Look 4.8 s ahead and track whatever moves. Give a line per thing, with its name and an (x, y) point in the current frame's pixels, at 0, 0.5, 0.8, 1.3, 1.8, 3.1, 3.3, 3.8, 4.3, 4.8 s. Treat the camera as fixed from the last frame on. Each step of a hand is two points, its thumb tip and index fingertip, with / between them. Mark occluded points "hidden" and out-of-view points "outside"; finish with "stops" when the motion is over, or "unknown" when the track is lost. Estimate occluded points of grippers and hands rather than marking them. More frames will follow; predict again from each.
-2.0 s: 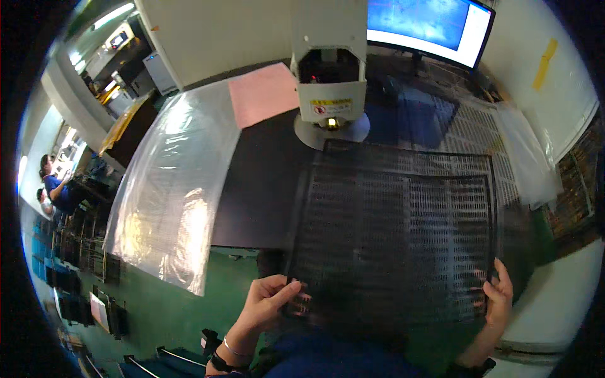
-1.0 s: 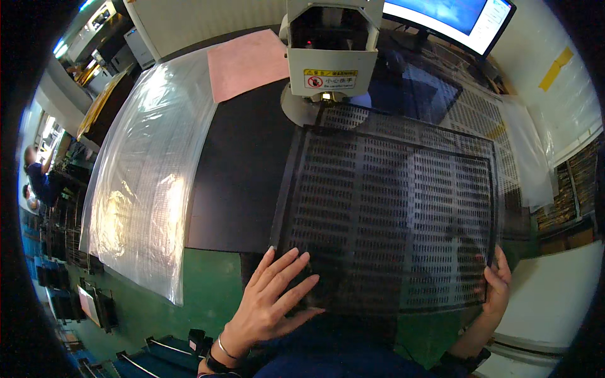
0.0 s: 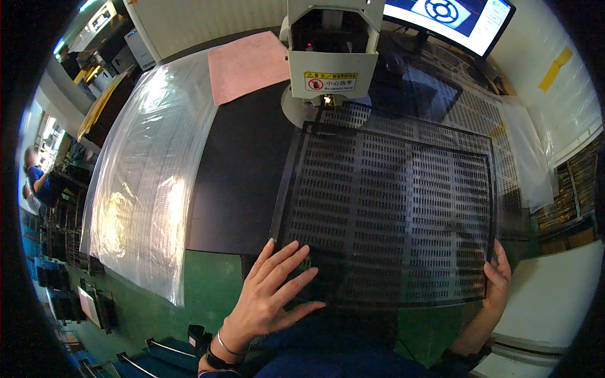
black slot-patterned film sheets: (396, 208) (372, 222) (367, 233) (281, 320) (259, 377) (156, 329) (149, 342) (211, 159) (188, 160) (232, 102)
left hand: (318, 304)/(316, 270) (239, 283)/(240, 281) (243, 283)/(254, 285) (262, 304)/(273, 286) (262, 286)/(246, 249) (152, 336)/(136, 321) (148, 343)/(130, 329) (107, 300)/(99, 287) (108, 304)/(98, 290) (100, 234)/(97, 230)
right hand: (488, 263)/(493, 238) (488, 261)/(494, 236) (489, 260)/(494, 236) (483, 274)/(489, 244) (481, 278)/(485, 249) (444, 237)/(434, 222) (443, 241)/(432, 222) (432, 257)/(446, 208) (426, 256)/(444, 211) (433, 191)/(440, 165)

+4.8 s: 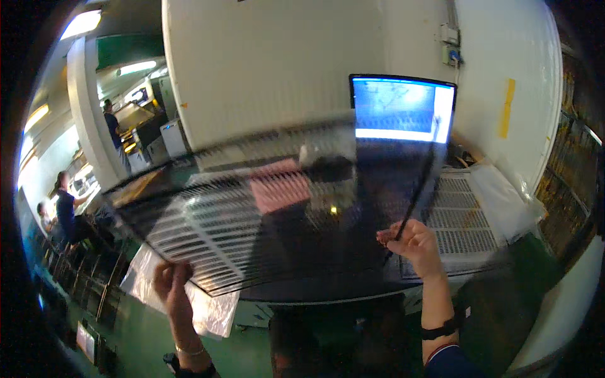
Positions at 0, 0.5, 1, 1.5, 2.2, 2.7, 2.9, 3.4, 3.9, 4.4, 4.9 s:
black slot-patterned film sheets: (288, 208) (286, 210) (310, 207) (320, 211) (339, 210) (462, 203) (453, 220) stops
large clear plastic bag: (199, 250) (199, 250) (199, 250) (199, 250) (199, 250) (199, 250) (199, 250) (199, 250) (183, 263) stops
left hand: (180, 267)/(177, 265) (209, 263)/(210, 258) (200, 260)/(211, 274) (192, 259)/(210, 280) (221, 272)/(240, 271) (258, 319)/(257, 311) (235, 322)/(234, 312) (176, 319)/(163, 322) (167, 305)/(168, 298) (159, 290)/(174, 275) (218, 304)/(201, 275)
right hand: (392, 244)/(394, 230) (391, 226)/(385, 222) (429, 210)/(427, 212) (450, 215)/(448, 199) (461, 230)/(459, 222) (477, 249)/(475, 244) (464, 252)/(462, 248) (476, 253)/(476, 244) (419, 248)/(418, 238) (373, 258)/(370, 250) (376, 259)/(373, 253)

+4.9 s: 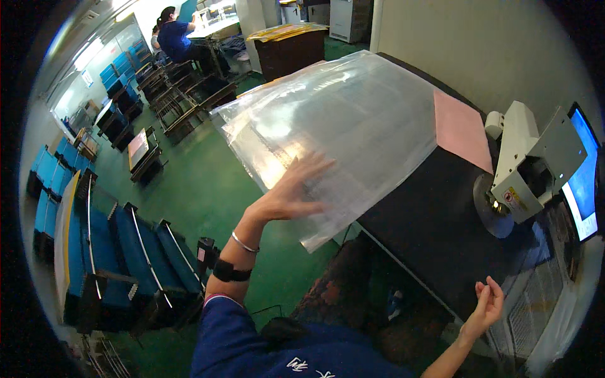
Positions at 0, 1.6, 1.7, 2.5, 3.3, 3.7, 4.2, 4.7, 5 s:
clear film sheet with printed lines: hidden (310, 156) (311, 156) (202, 226) (492, 150) (489, 162) (490, 114) (506, 144) (512, 146)
left hand: (328, 208)/(331, 161) (284, 198)/(288, 195) (284, 198)/(287, 194) (163, 305)/(158, 292) (230, 178)/(237, 149) (215, 144)/(230, 127) (200, 140)/(223, 123) (214, 198)/(242, 186) (216, 199)/(245, 187)
right hand: (488, 288)/(490, 279) (487, 289)/(488, 281) (487, 289)/(488, 281) (248, 269)/(218, 247) unknown

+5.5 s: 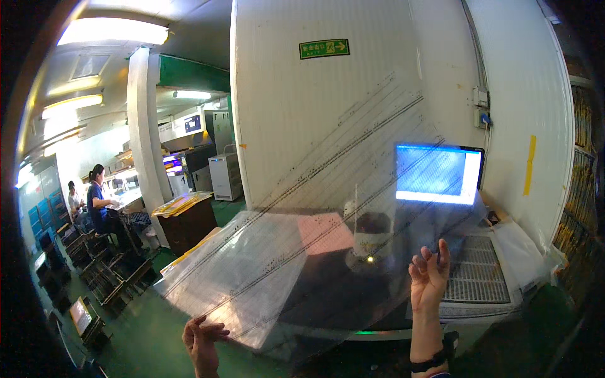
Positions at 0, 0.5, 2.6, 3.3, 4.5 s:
clear film sheet with printed lines: (326, 232) (326, 231) (241, 239) (259, 233) (287, 216)
left hand: (189, 325)/(201, 316) (191, 327)/(201, 318) (186, 270)/(185, 256) (218, 274)/(196, 254) (242, 306)/(222, 286)
right hand: (436, 256)/(442, 241) (436, 259)/(443, 242) (406, 294)/(404, 269) (409, 286)/(418, 270) (430, 291)/(433, 281)

